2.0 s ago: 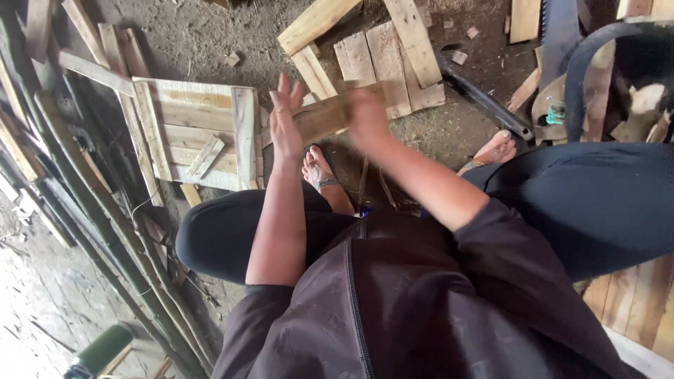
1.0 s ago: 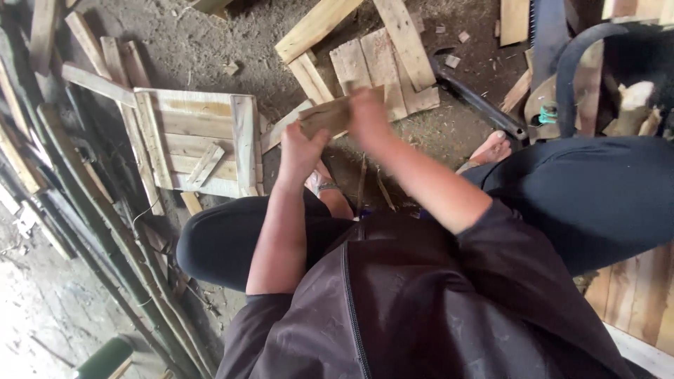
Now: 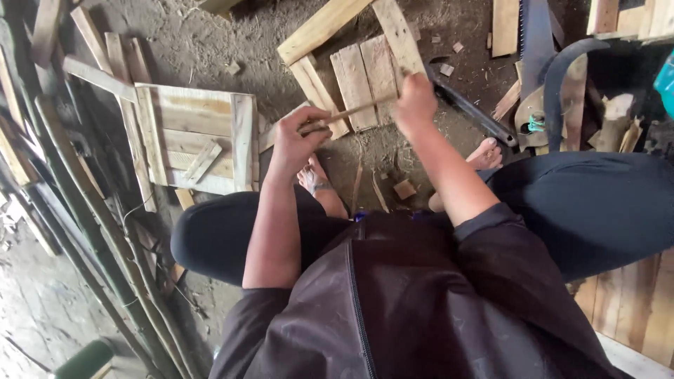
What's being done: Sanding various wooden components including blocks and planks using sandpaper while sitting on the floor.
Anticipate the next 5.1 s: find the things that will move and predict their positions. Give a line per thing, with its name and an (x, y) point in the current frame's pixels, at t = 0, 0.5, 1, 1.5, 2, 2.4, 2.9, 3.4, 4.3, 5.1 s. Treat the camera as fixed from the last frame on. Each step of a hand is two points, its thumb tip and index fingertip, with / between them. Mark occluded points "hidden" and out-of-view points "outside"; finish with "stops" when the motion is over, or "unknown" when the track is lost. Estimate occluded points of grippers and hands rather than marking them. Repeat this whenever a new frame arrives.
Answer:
short brown wooden plank: (351, 112) (344, 124) (339, 123) (332, 126) (337, 127) (363, 113) (338, 130) (356, 123) (342, 104) (337, 117)
reddish piece of sandpaper: (404, 76) (368, 111) (383, 110) (382, 107) (381, 105) (315, 118) (347, 112) (408, 89) (396, 99) (378, 94)
left hand: (328, 136)/(329, 118) (301, 119)/(306, 109) (293, 101)/(303, 106) (283, 102)/(312, 97) (288, 111)/(310, 129) (306, 119)/(309, 135) (321, 129)/(310, 136) (324, 142)/(327, 133) (312, 116)/(293, 87) (279, 113)/(281, 96)
right hand: (405, 99)/(407, 83) (378, 137)/(368, 115) (388, 135)/(387, 132) (342, 144)/(337, 125) (381, 121)/(380, 97) (342, 142)/(319, 120) (357, 124)/(344, 122) (412, 104)/(411, 85) (400, 116)/(394, 99) (380, 123)/(383, 91)

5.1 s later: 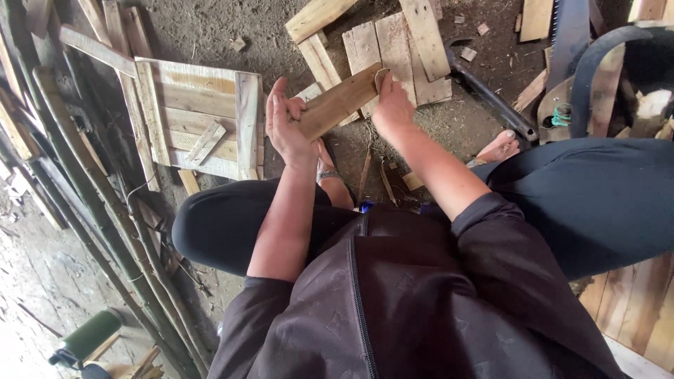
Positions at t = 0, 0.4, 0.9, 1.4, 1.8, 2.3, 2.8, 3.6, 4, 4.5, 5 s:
short brown wooden plank: (337, 103) (338, 100) (337, 108) (332, 112) (333, 105) (344, 100) (337, 99) (350, 100) (354, 107) (339, 103) (331, 97)
reddish piece of sandpaper: (380, 79) (347, 108) (374, 88) (377, 85) (386, 75) (396, 62) (293, 130) (317, 112) (410, 62) (355, 55) (315, 103)
left hand: (276, 98)/(278, 79) (276, 98)/(277, 81) (271, 96)/(297, 92) (265, 102)/(296, 93) (255, 93)/(305, 91) (320, 136)/(327, 109) (313, 133)/(315, 123) (313, 135)/(279, 80) (320, 142)/(320, 93) (321, 113)/(302, 81) (274, 101)/(295, 81)
right hand: (382, 110)/(386, 75) (352, 129)/(352, 108) (371, 100)/(370, 81) (380, 103)/(378, 78) (322, 137)/(318, 128) (399, 74)/(396, 67) (312, 144)/(295, 124) (335, 133)/(315, 119) (418, 74)/(417, 52) (366, 68)/(345, 46) (328, 126)/(311, 108)

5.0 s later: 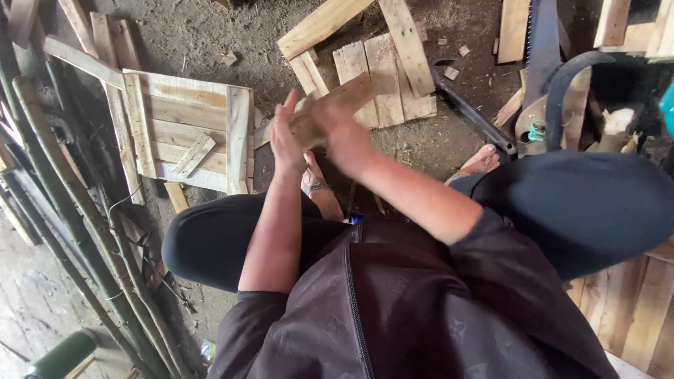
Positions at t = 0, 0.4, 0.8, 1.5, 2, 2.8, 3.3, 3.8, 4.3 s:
short brown wooden plank: (333, 105) (330, 110) (326, 104) (322, 126) hidden hidden hidden (309, 139) (317, 154)
reddish piece of sandpaper: (316, 111) (372, 97) (370, 98) (363, 100) (299, 155) (298, 151) (305, 122) (298, 118) (304, 125)
left hand: (279, 105)/(299, 89) (279, 105)/(310, 95) (261, 100)/(288, 108) (337, 127)/(319, 122) (293, 125)/(345, 126) (335, 148)/(338, 135) (334, 143)/(336, 134) (309, 151)/(312, 144) (320, 155)/(314, 168)
right hand: (327, 133)/(312, 116) (378, 119)/(369, 102) (366, 111)/(347, 119) (360, 112)/(370, 105) (294, 147)/(305, 124) (303, 127)/(300, 124) (309, 92)/(307, 92) (299, 98)/(292, 90) (302, 108)/(298, 103)

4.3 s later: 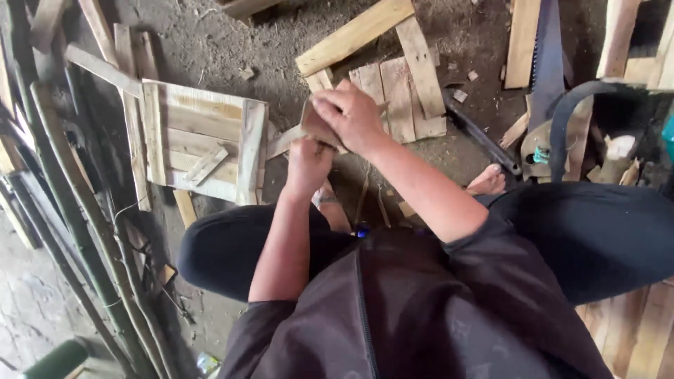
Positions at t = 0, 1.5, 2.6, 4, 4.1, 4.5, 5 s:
short brown wooden plank: (330, 145) (346, 135) (348, 138) (345, 135) (347, 134) (358, 129) (344, 132)
reddish piece of sandpaper: (317, 120) (391, 112) (395, 117) (383, 134) (390, 128) (401, 118) (363, 121)
left hand: (333, 146)/(326, 159) (324, 154)/(320, 149) (325, 156)/(323, 150) (299, 111)/(309, 103) (284, 114)/(291, 98) (326, 135)/(329, 126) (332, 153)/(326, 148)
right hand: (316, 103)/(313, 99) (391, 99)/(378, 110) (406, 127)/(400, 114) (379, 139)/(378, 142) (393, 140)/(396, 137) (397, 128)/(399, 116) (360, 133)/(364, 109)

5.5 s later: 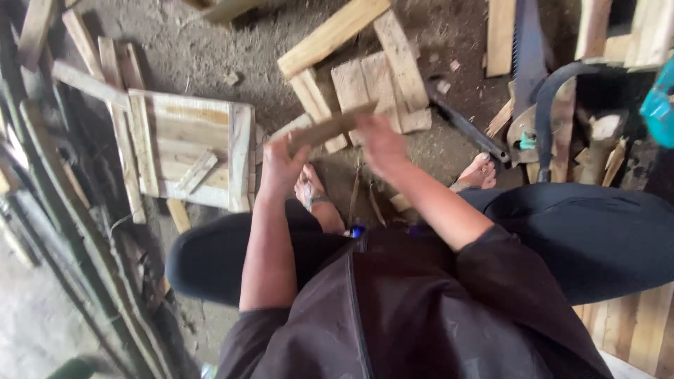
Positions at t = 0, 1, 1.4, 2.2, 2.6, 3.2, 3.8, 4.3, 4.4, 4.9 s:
short brown wooden plank: (329, 128) (339, 136) (336, 143) (338, 146) (335, 136) (340, 133) (342, 133) (343, 133) (338, 138) (333, 136)
reddish piece of sandpaper: (358, 123) (392, 90) (367, 115) (373, 127) (386, 103) (343, 134) (327, 147) (313, 159) (315, 156) (322, 146)
left hand: (307, 153)/(304, 146) (317, 162)/(320, 149) (318, 162)/(321, 154) (315, 159)/(323, 154) (299, 141)/(289, 116) (278, 128)/(299, 102) (281, 130)/(291, 106) (282, 137)/(290, 110) (278, 137)/(288, 112) (274, 133)/(275, 115)
right hand: (366, 136)/(360, 125) (398, 102)/(385, 84) (389, 123)/(373, 124) (391, 131)/(380, 132) (392, 116)/(391, 115) (350, 149)/(334, 130) (318, 175)/(312, 160) (326, 174)/(309, 150) (348, 154)/(340, 137) (337, 170)/(328, 161)

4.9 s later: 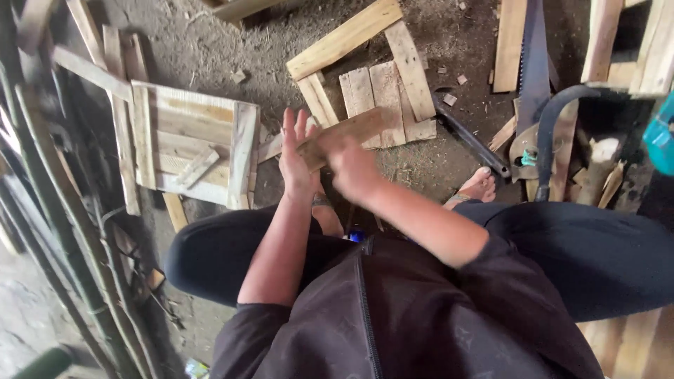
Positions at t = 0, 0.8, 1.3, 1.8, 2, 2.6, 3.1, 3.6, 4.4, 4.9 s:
short brown wooden plank: (341, 136) (329, 144) (327, 136) (353, 144) (370, 146) (366, 156) (374, 152) stops
reddish piece of sandpaper: (327, 145) (299, 164) (388, 149) (444, 117) (454, 107) (453, 116) (449, 117) (444, 124) (451, 126) (426, 45)
U-shaped wooden frame: (344, 39) (344, 39) (344, 39) (344, 39) (344, 39) (344, 39) (344, 39) (324, 29) (316, 26) (330, 43)
left hand: (283, 130)/(285, 111) (270, 139)/(281, 118) (293, 136)/(290, 136) (317, 143)/(316, 144) (334, 148)/(332, 147) (336, 155)/(334, 154) (308, 118)/(311, 116) (271, 63)/(265, 66) (263, 49)/(262, 51) (258, 84)/(276, 72)
right hand: (341, 170)/(333, 161) (321, 178)/(296, 165) (393, 163)/(393, 160) (444, 131)/(445, 122) (451, 120)/(456, 113) (451, 123)/(457, 116) (445, 120)/(455, 115) (439, 131)/(449, 125) (450, 131)/(458, 124) (423, 73)/(423, 57)

